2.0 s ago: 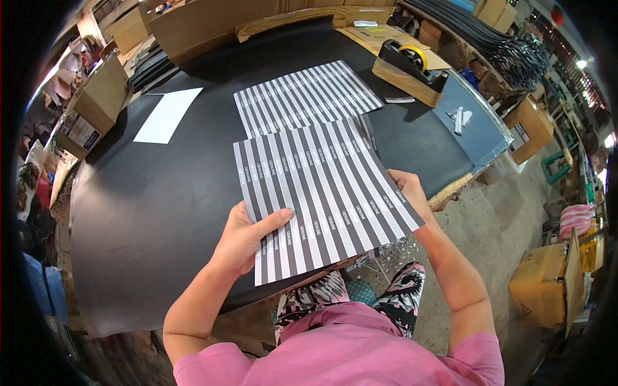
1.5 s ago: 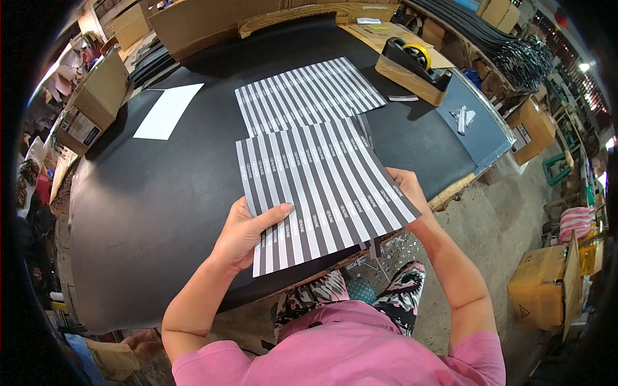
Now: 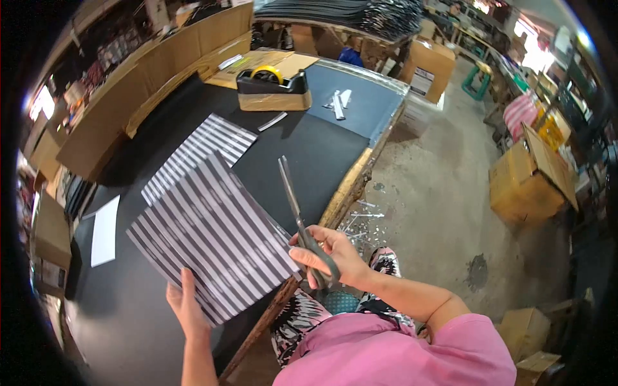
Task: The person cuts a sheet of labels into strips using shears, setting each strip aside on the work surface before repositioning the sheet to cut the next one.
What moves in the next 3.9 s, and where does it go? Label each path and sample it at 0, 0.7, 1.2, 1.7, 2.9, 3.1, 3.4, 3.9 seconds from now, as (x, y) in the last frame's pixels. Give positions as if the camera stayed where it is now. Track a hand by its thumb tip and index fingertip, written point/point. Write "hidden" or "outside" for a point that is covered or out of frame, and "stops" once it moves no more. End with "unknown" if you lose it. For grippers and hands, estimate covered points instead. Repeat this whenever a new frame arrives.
black and white striped label sheet: (210, 239) (223, 236) (203, 221) (194, 223) (204, 233) (204, 232) (207, 231) (217, 233)
large shears with dark handles: (302, 230) (297, 233) (323, 235) (340, 245) (336, 275) (349, 267) (354, 262) (365, 250)
left hand: (184, 270)/(184, 262) (197, 270)/(204, 263) (183, 253)/(189, 250) (179, 260)/(189, 254) (185, 260)/(195, 256) (184, 258)/(193, 255) (189, 259)/(198, 258) (195, 258)/(204, 257)
right hand: (294, 253)/(293, 245) (289, 264)/(287, 245) (331, 258)/(346, 235) (340, 267)/(349, 267) (325, 302)/(336, 293) (340, 288)/(353, 279) (349, 278)/(366, 271) (357, 265)/(370, 264)

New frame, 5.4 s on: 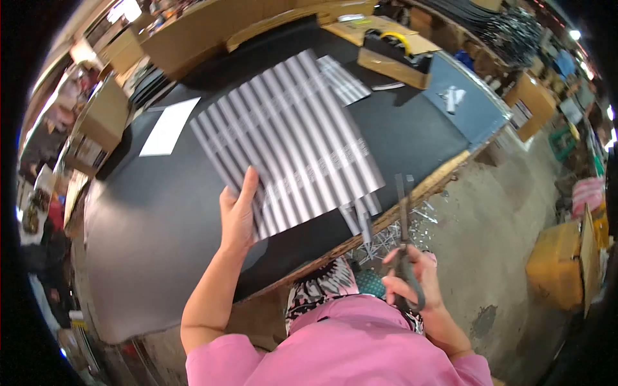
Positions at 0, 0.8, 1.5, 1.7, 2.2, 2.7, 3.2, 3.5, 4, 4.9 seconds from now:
black and white striped label sheet: (288, 147) (300, 161) (302, 164) stops
large shears with dark handles: (405, 246) (390, 252) (388, 247) stops
left hand: (249, 170)/(257, 172) (268, 183)/(276, 184) (271, 186)/(278, 186) (271, 186)/(278, 186) (270, 186)/(277, 186) (271, 187)/(278, 188) (271, 186)/(279, 189) (270, 187)/(278, 190) (271, 185)/(280, 190) (273, 182)/(281, 189)
right hand: (382, 283)/(388, 261) (371, 280)/(384, 260) stops

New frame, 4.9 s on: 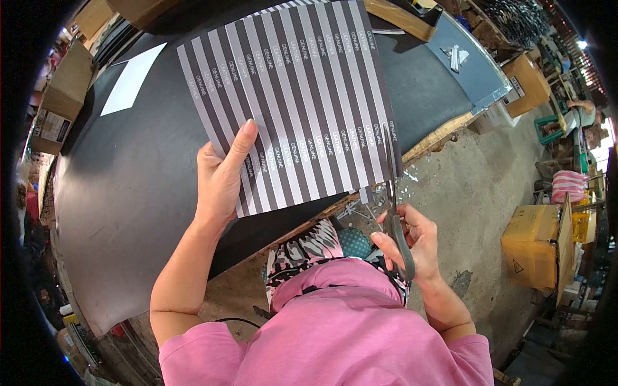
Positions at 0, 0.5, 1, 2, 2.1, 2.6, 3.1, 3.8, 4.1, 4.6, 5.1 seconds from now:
black and white striped label sheet: (295, 104) (295, 106) (295, 109) (314, 124) (312, 121) (312, 123) stops
large shears with dark handles: (393, 207) (392, 207) (396, 202) (404, 193) stops
left hand: (251, 125)/(260, 135) (251, 125)/(262, 137) (253, 127)/(262, 138) (276, 143)/(283, 147) (275, 142)/(282, 146) (274, 140)/(282, 146) (273, 140)/(281, 147) (276, 145)/(280, 153) (275, 142)/(281, 150) stops

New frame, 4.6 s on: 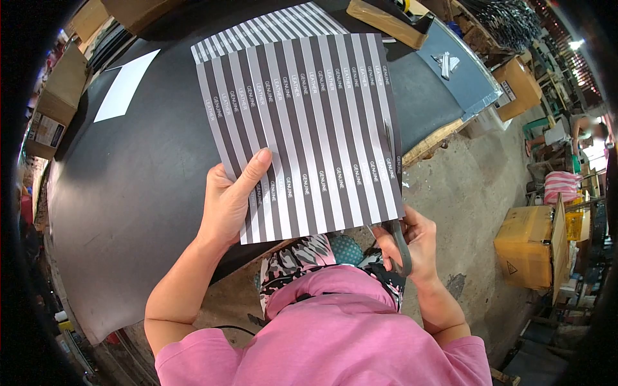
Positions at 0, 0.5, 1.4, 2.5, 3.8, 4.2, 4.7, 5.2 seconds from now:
black and white striped label sheet: (303, 136) (303, 138) (302, 136) (301, 137) (317, 158) (314, 156) (308, 143) (308, 143)
large shears with dark handles: (396, 198) (398, 199) (397, 204) (398, 207) (417, 226) (412, 229) (409, 226) (407, 223)
left hand: (268, 154)/(272, 162) (267, 152)/(273, 160) (268, 158)/(273, 160) (267, 155)/(274, 162) (273, 166)/(270, 166) (277, 167)/(274, 166) (271, 163)/(267, 159) (267, 164)/(261, 161)
right hand: (377, 233)/(380, 221) (377, 232)/(381, 221) (388, 237)/(384, 223) (389, 240)/(386, 202) (417, 270)/(400, 212) (414, 266)/(402, 212) (414, 267)/(405, 208) (406, 263)/(405, 204)

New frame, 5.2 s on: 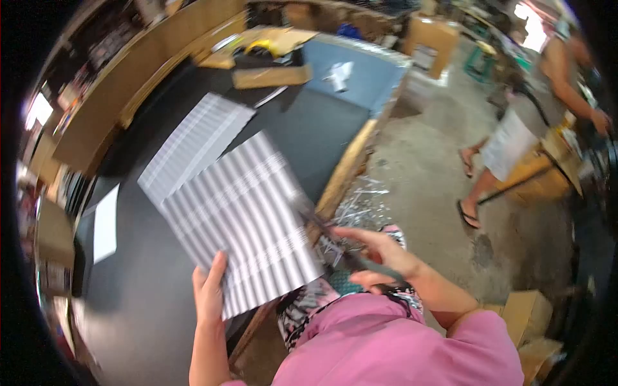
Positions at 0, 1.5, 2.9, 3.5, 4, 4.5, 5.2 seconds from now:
black and white striped label sheet: (241, 224) (232, 224) (260, 239) (262, 243) (225, 222) (239, 230) (260, 235)
large shears with dark handles: (340, 249) (349, 254) (369, 255) (379, 260) (374, 253) (344, 246) (345, 237)
left hand: (217, 255)/(219, 252) (212, 252)/(219, 249) (228, 256)/(238, 254) (230, 258)/(241, 255) (205, 253)/(212, 249) (221, 259)/(228, 255) (238, 267)/(244, 260)
right hand: (355, 282)/(334, 233) (353, 281)/(338, 260) (385, 282)/(347, 249) (399, 284)/(361, 256) (393, 282)/(381, 275) (356, 277)/(345, 271) (342, 270)/(336, 256)

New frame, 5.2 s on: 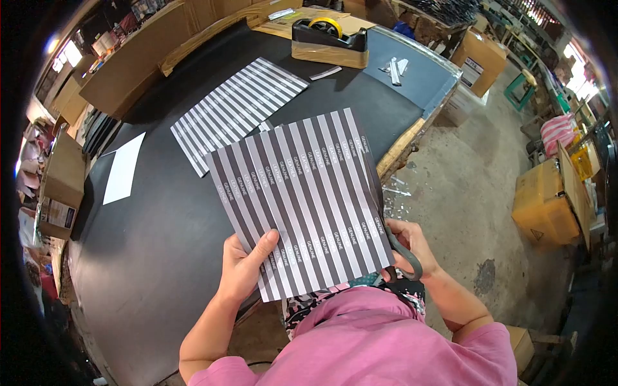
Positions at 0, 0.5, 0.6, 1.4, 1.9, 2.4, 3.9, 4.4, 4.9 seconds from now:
large shears with dark handles: (386, 224) (385, 205) (384, 203) (383, 198) (381, 189) (377, 186) (372, 177) stops
right hand: (377, 256)/(373, 241) (378, 255)/(377, 226) (377, 256)/(377, 227) (376, 249)/(375, 222) (375, 248)/(375, 220) (374, 249)/(375, 220) (373, 242)/(374, 221) stops

